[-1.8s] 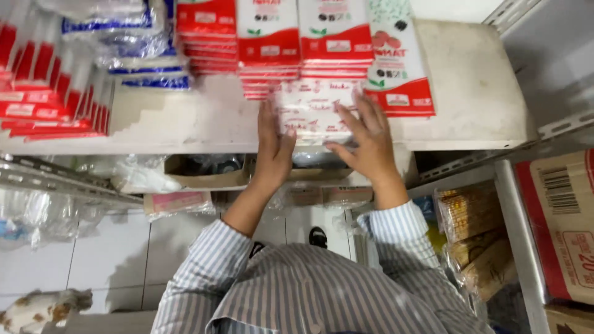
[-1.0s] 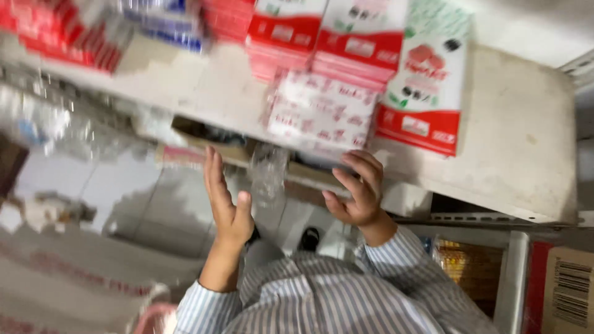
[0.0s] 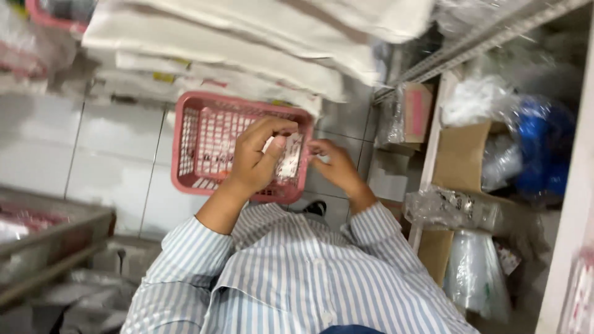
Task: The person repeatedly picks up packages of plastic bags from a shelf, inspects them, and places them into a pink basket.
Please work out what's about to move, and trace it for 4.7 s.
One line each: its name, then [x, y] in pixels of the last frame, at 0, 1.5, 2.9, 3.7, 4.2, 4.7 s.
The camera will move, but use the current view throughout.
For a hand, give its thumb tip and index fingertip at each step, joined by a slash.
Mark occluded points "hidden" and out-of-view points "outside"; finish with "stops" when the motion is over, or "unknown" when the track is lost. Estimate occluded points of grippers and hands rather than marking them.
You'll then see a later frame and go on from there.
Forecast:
white plastic bag pack with red print: [286, 156] [272, 138] [457, 231] [510, 248] [564, 270] [593, 282]
left hand: [285, 137]/[293, 125] [225, 105]/[301, 100] [451, 259]/[474, 216] [516, 297]/[572, 247] [520, 246]/[530, 185] [570, 261]/[577, 255]
right hand: [309, 159]/[309, 143] [290, 194]/[271, 172] [459, 266]/[448, 203] [511, 285]/[507, 227] [519, 296]/[564, 242] [527, 297]/[591, 292]

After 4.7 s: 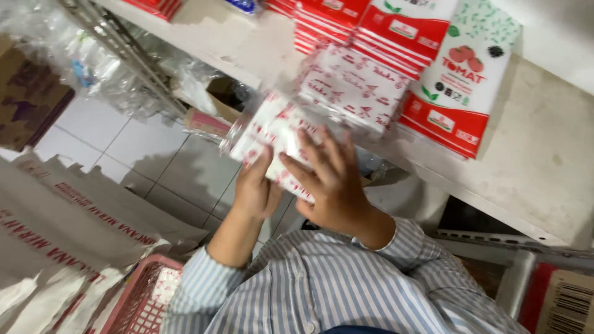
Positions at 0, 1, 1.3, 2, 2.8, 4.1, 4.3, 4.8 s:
white plastic bag pack with red print: [278, 144] [337, 97] [357, 67] stops
white plastic bag pack with red print: [168, 286] [168, 286] [168, 286] [168, 286] [185, 274] [154, 290] [157, 296] [169, 236]
left hand: [265, 149]/[277, 128] [271, 141]/[246, 105] [217, 206]/[190, 179] outside outside [144, 308]/[169, 285] [118, 313]/[153, 273] [145, 255]/[184, 220]
right hand: [298, 189]/[280, 155] [342, 146]/[336, 122] [290, 178]/[278, 166] [151, 280]/[128, 281] [209, 279]/[203, 278] [171, 283]/[174, 284] [189, 324]/[186, 330] [174, 319]/[144, 276]

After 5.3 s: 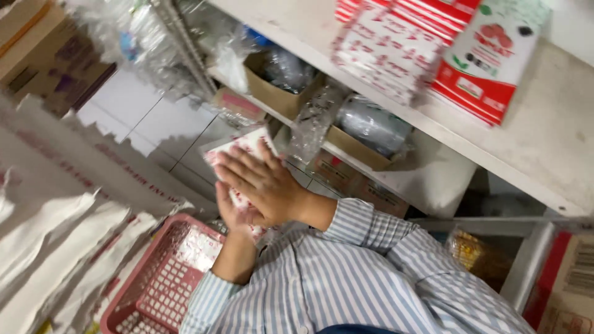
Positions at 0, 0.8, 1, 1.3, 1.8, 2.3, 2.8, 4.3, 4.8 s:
white plastic bag pack with red print: [243, 172] [372, 123] [382, 129] [389, 124] [427, 4] [415, 25] [410, 23] stops
white plastic bag pack with red print: [200, 249] [200, 249] [200, 249] [200, 249] [200, 249] [200, 249] [200, 249] [200, 249] [204, 224]
left hand: [220, 183]/[235, 157] [438, 159]/[442, 105] [411, 106]/[373, 56] [443, 122]/[431, 70] [377, 10]/outside [395, 1]/outside [358, 47]/[349, 16] [163, 315]/[165, 305] outside/[174, 326]
right hand: [236, 220]/[221, 166] [430, 125]/[376, 102] [437, 118]/[385, 104] [437, 114]/[383, 109] [428, 38]/outside [402, 37]/outside [409, 83]/[403, 72] [232, 237]/[229, 229] [223, 245]/[214, 210]

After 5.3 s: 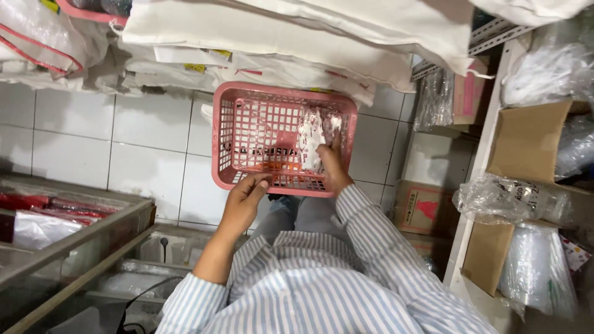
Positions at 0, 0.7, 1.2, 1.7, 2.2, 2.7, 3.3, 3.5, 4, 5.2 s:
white plastic bag pack with red print: [314, 139] [364, 181] [430, 212] [560, 251] [591, 299] outside outside outside outside outside
left hand: [264, 182]/[270, 175] [367, 175]/[413, 185] [431, 220]/[470, 208] [537, 294]/[553, 246] outside outside outside outside outside [319, 154]/[318, 130]
right hand: [319, 150]/[333, 128] [309, 237]/[325, 198] [391, 224]/[442, 188] outside/[573, 235] outside outside outside outside outside [343, 144]/[342, 138]

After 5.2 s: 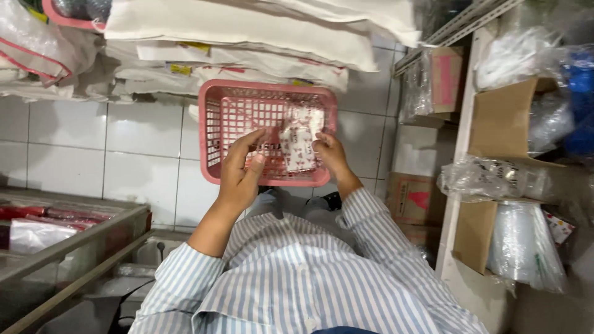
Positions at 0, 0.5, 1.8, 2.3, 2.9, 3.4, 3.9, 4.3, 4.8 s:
white plastic bag pack with red print: [299, 148] [293, 138] [416, 194] [548, 215] outside outside outside outside outside
left hand: [262, 153]/[262, 129] [196, 179]/[198, 161] [358, 151]/[413, 180] [470, 196]/[495, 201] outside outside outside outside outside
right hand: [311, 142]/[312, 136] [297, 142]/[313, 132] [380, 197]/[431, 160] [472, 228]/[574, 209] outside outside outside outside outside

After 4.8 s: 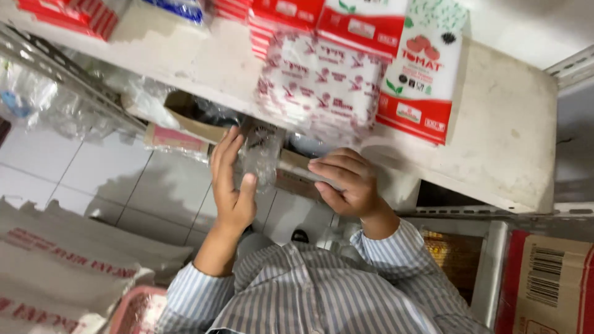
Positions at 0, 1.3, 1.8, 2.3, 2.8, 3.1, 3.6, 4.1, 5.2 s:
white plastic bag pack with red print: outside outside [127, 315] outside outside outside outside outside [37, 36]
left hand: [252, 171]/[239, 135] outside outside outside outside outside outside [112, 317]/[123, 268] [150, 118]/[99, 80]
right hand: [317, 180]/[313, 166] [184, 292]/[187, 284] [176, 281]/[183, 285] outside/[135, 331] outside outside outside [133, 315]/[114, 270] [178, 87]/[161, 20]

